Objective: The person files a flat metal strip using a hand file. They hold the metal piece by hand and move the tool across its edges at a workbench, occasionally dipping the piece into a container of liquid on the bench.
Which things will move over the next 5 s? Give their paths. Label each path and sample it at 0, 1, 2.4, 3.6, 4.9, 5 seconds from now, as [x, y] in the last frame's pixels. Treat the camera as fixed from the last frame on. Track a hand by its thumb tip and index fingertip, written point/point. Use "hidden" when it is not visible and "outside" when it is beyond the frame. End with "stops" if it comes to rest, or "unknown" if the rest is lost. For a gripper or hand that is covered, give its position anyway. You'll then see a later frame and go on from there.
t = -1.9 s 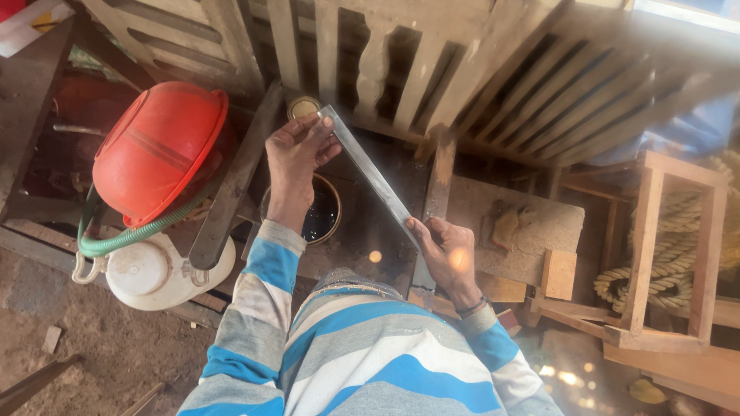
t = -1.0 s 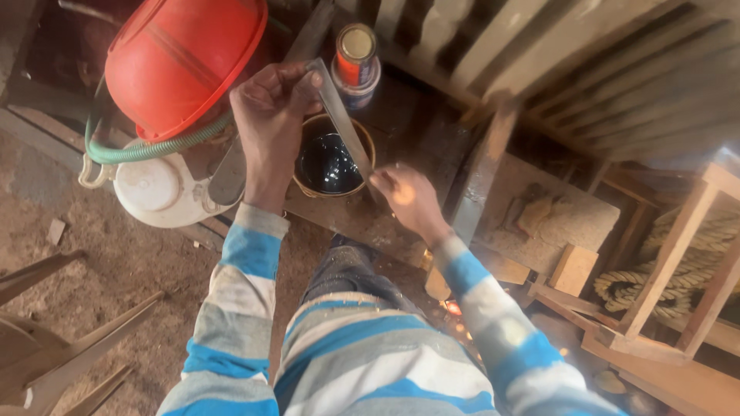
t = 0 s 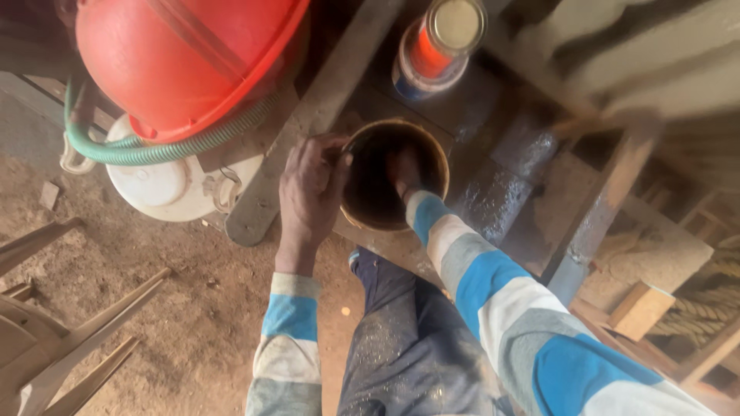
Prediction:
left hand: [346, 160]/[341, 144] [409, 173]/[409, 156] outside outside outside outside
right hand: [384, 155]/[382, 161] [432, 134]/[419, 146] [680, 395]/[685, 362] [663, 412]/[670, 400] [721, 352]/[714, 330] [716, 370]/[691, 340]

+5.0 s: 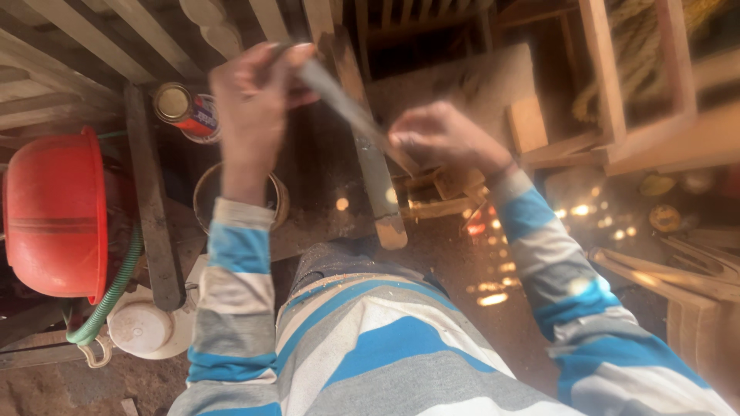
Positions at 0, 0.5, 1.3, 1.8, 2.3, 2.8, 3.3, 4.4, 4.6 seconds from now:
flat metal strip: [353, 113] [302, 128] [333, 128] [348, 137] [354, 144] [356, 153] [350, 151] [358, 157] [355, 162]
left hand: [301, 50]/[310, 53] [207, 87]/[223, 73] [248, 67]/[267, 53] [279, 80]/[278, 80] [295, 81]/[292, 83] [266, 90]/[252, 74] [260, 97]/[243, 84] [262, 110]/[259, 99] [271, 110]/[276, 88]
right hand: [395, 142]/[391, 137] [388, 168]/[370, 163] [392, 168]/[388, 187] [392, 175]/[393, 182] [399, 186]/[393, 205] [402, 194]/[398, 202] [395, 196]/[394, 200] [406, 201]/[407, 199] [404, 206]/[401, 203]

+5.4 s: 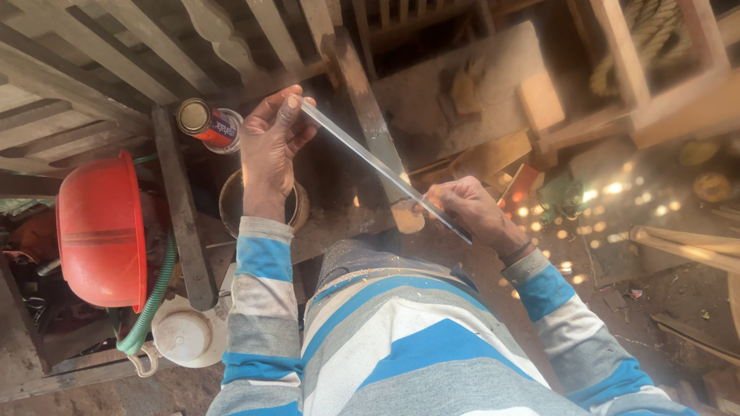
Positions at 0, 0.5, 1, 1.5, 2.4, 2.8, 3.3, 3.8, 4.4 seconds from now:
flat metal strip: [382, 169] [359, 166] [205, 187] [151, 217] [351, 174] [408, 192] [410, 193] [410, 194] [419, 209]
left hand: [294, 99]/[296, 92] [279, 112]/[280, 104] [94, 196]/[103, 193] [51, 249]/[57, 245] [288, 142]/[286, 140] [370, 151]/[366, 146] [368, 173]/[377, 155] [372, 166]/[381, 157] [396, 199]/[392, 180]
right hand: [437, 187]/[419, 209] [408, 197]/[413, 217] [275, 189]/[292, 192] [226, 195]/[243, 202] [388, 209]/[395, 195] [432, 231]/[440, 221] [432, 236]/[427, 211] [431, 232]/[427, 215] [448, 250]/[439, 227]

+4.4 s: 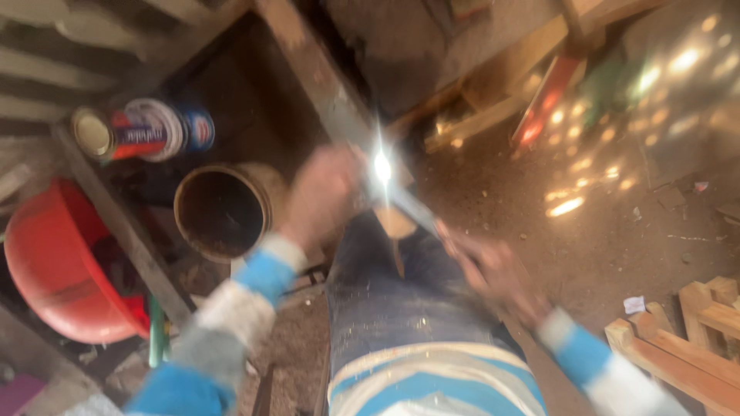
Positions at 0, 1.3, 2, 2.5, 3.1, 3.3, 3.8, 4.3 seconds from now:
flat metal strip: [410, 206] [400, 213] [435, 231] [378, 178] [355, 146] [427, 234] [370, 160] [333, 122]
left hand: [378, 198]/[367, 171] [345, 182]/[358, 173] [377, 198]/[392, 179] [318, 150]/[336, 130] [297, 117]/[303, 111] [371, 211]/[383, 189] [306, 128]/[316, 116] [259, 75]/[271, 71]
right hand: [455, 254]/[441, 225] [446, 270]/[431, 237] [469, 278]/[461, 248] [428, 233]/[413, 204] [399, 195]/[389, 184] [461, 282]/[452, 256] [410, 207]/[399, 182] [367, 153]/[356, 135]

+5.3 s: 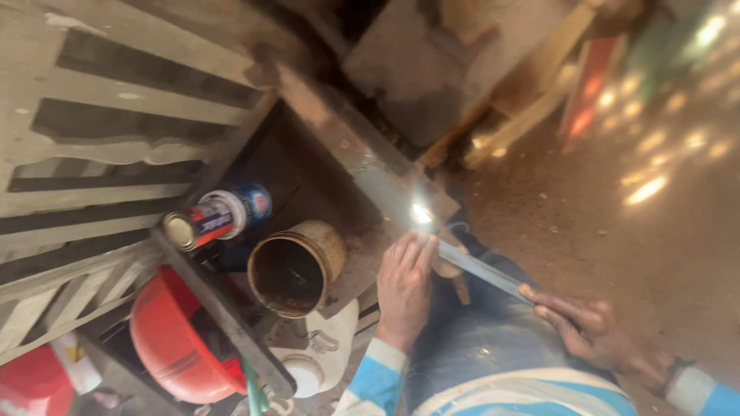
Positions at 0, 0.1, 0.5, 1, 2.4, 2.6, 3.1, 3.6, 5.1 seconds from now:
flat metal strip: [486, 273] [463, 256] [411, 214] [368, 175] [364, 177] [435, 237] [366, 175] [395, 196] [179, 321]
left hand: [411, 257]/[421, 234] [397, 241]/[406, 222] [353, 201]/[361, 188] [298, 166]/[313, 154] [296, 164]/[309, 153] [366, 220]/[380, 199] [297, 160]/[310, 150] [337, 194]/[347, 179] [89, 363]/[88, 320]
right hand: [529, 311]/[512, 286] [507, 293]/[493, 269] [470, 253]/[456, 238] [409, 206]/[395, 189] [404, 200]/[389, 183] [485, 263]/[465, 244] [403, 199]/[389, 184] [454, 230]/[439, 213] [252, 280]/[274, 281]

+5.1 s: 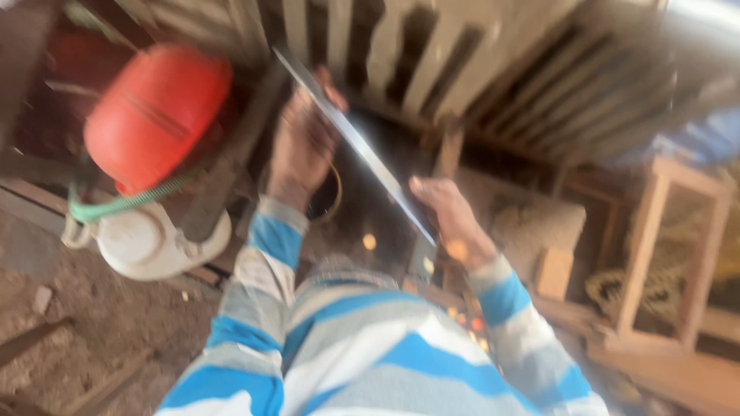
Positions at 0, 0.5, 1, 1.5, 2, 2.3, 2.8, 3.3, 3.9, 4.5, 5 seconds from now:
flat metal strip: [356, 144] [336, 135] [325, 128] [277, 134] [244, 148] [217, 150] [213, 146] [215, 132] [218, 142] stops
left hand: [309, 91]/[327, 76] [279, 83]/[291, 65] [270, 78]/[278, 83] [199, 84]/[216, 89] [165, 103]/[187, 111] [140, 115]/[165, 121] [120, 104]/[161, 117] [114, 89]/[166, 106] [112, 89]/[168, 115] [112, 92]/[167, 116] [116, 96]/[166, 116]
right hand: [416, 186]/[401, 196] [395, 185]/[372, 183] [384, 188]/[380, 190] [351, 176]/[349, 189] [306, 187]/[314, 197] [295, 180]/[297, 191] [282, 170]/[292, 191] [289, 161]/[297, 184] [291, 166]/[300, 189] [297, 163]/[304, 190] [294, 170]/[303, 191]

